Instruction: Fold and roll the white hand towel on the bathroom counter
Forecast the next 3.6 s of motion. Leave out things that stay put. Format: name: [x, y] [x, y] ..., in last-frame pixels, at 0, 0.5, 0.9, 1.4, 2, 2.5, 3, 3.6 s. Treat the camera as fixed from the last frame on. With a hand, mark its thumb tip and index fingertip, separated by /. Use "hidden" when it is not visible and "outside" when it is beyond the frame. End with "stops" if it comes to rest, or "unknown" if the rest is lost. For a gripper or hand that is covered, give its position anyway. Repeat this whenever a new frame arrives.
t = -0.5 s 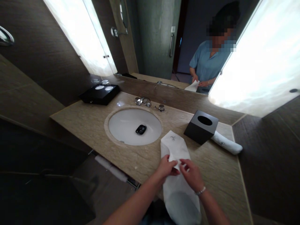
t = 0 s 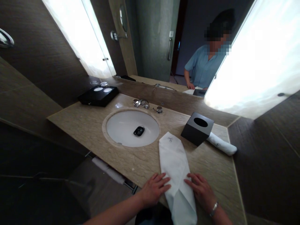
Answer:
white hand towel: [176, 176] [176, 175] [166, 174] [176, 172] [177, 176] [176, 177] [173, 155] [171, 151]
left hand: [159, 196]/[169, 188] [168, 176]/[163, 165] [151, 172]/[152, 169] [185, 176]/[175, 160] [177, 185]/[176, 168] [165, 210]/[173, 201] [163, 154]/[164, 160] [165, 159]/[164, 159]
right hand: [195, 186]/[185, 181] [172, 166]/[171, 160] [172, 175]/[170, 170] [187, 157]/[184, 153] [183, 165]/[183, 154] [193, 192]/[185, 189] [187, 162]/[186, 168] [183, 159]/[182, 161]

